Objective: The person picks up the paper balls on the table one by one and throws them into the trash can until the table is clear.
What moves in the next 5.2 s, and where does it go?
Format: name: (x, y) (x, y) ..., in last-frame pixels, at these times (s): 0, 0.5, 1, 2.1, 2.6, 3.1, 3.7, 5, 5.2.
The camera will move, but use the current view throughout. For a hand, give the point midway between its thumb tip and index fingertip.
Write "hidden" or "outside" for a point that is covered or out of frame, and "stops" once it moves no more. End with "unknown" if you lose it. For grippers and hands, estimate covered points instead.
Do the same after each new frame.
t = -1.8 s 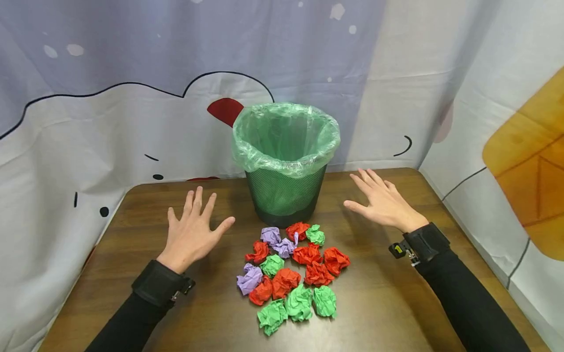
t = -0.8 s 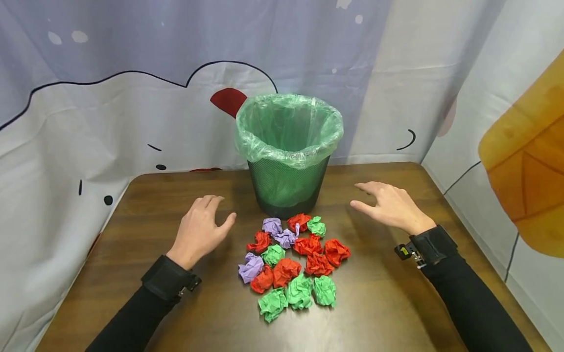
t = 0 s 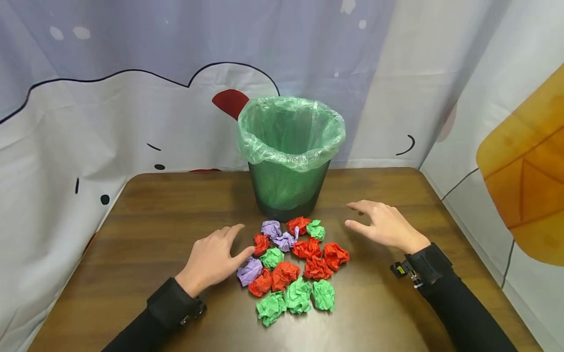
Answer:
purple crumpled paper ball: (250, 272) (251, 265) (252, 267) (241, 234) (240, 191) (237, 144) (257, 118) hidden hidden
left hand: (247, 236) (255, 262) (254, 263) (245, 231) (243, 186) (238, 141) (257, 117) (251, 130) (239, 140)
right hand: (343, 213) (342, 221) (342, 226) (342, 227) (343, 228) stops

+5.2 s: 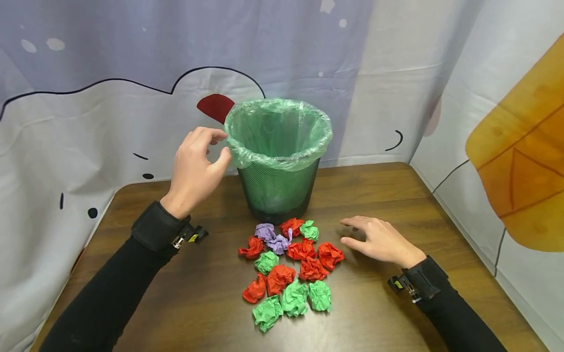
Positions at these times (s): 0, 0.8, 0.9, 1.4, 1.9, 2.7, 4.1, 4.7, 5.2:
red crumpled paper ball: (330, 255) (330, 255) (330, 255) (330, 255) (330, 255) (329, 256) (343, 195) (344, 152) (331, 122)
left hand: (225, 144) (221, 186) (223, 190) (230, 206) (233, 213) (232, 218) (232, 227) (238, 231) (238, 232)
right hand: (337, 230) (334, 231) (334, 231) (333, 232) (327, 242) (324, 251) (340, 194) (342, 151) (332, 122)

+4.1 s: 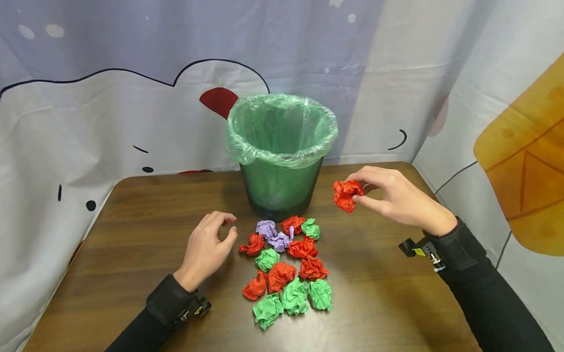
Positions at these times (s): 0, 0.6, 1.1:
red crumpled paper ball: (347, 195) (350, 151) (338, 120)
right hand: (344, 194) (348, 150) (339, 120)

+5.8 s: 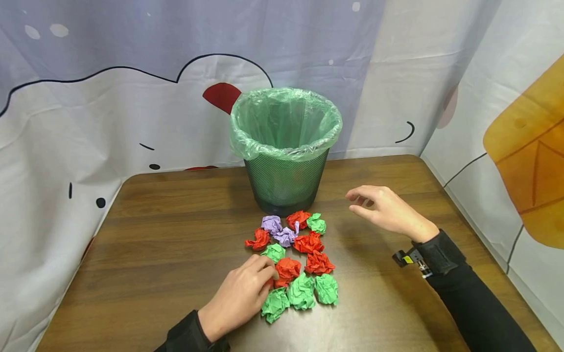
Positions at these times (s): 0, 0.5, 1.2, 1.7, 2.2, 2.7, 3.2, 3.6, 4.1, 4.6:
red crumpled paper ball: (271, 285) (272, 283) (262, 271) (262, 235) (260, 184) (259, 149) (263, 121) (265, 111) hidden hidden
left hand: (273, 278) (273, 278) (266, 267) (263, 233) (257, 182) (254, 145) (256, 116) (260, 107) (262, 111) (245, 125)
right hand: (344, 203) (341, 212) (339, 221) (338, 224) (337, 223) (338, 223) (340, 224) stops

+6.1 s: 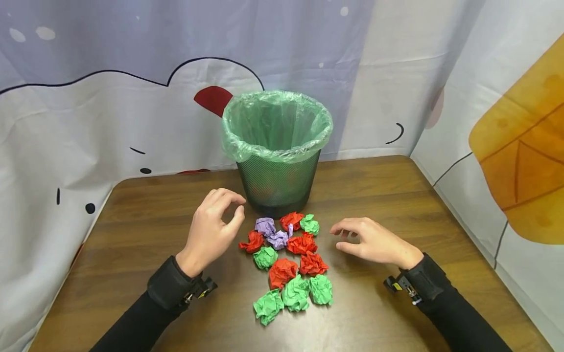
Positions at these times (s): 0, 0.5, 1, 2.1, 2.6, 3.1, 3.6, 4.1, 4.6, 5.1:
green crumpled paper ball: (321, 289) (321, 289) (321, 289) (319, 289) (323, 287) (325, 281) (330, 259) (332, 228) (329, 199) (325, 153)
left hand: (240, 205) (243, 212) (244, 215) (245, 223) (246, 226) (244, 229) (244, 230) (241, 232) (241, 234) (242, 237)
right hand: (329, 239) (324, 252) (321, 271) (311, 286) (315, 281) (316, 277) (323, 255) (328, 226) (329, 200) (325, 152)

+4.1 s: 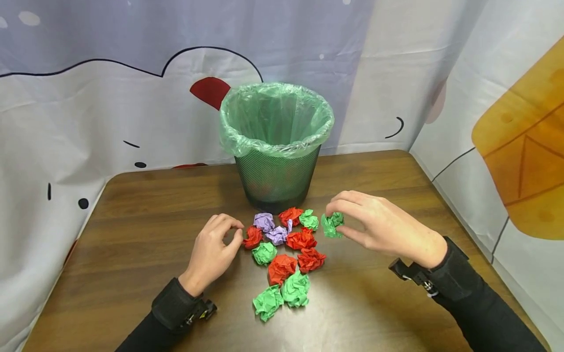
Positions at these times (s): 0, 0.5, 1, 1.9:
green crumpled paper ball: (332, 225) (330, 196) (327, 149) (307, 101)
right hand: (329, 223) (330, 197) (327, 148) (307, 100)

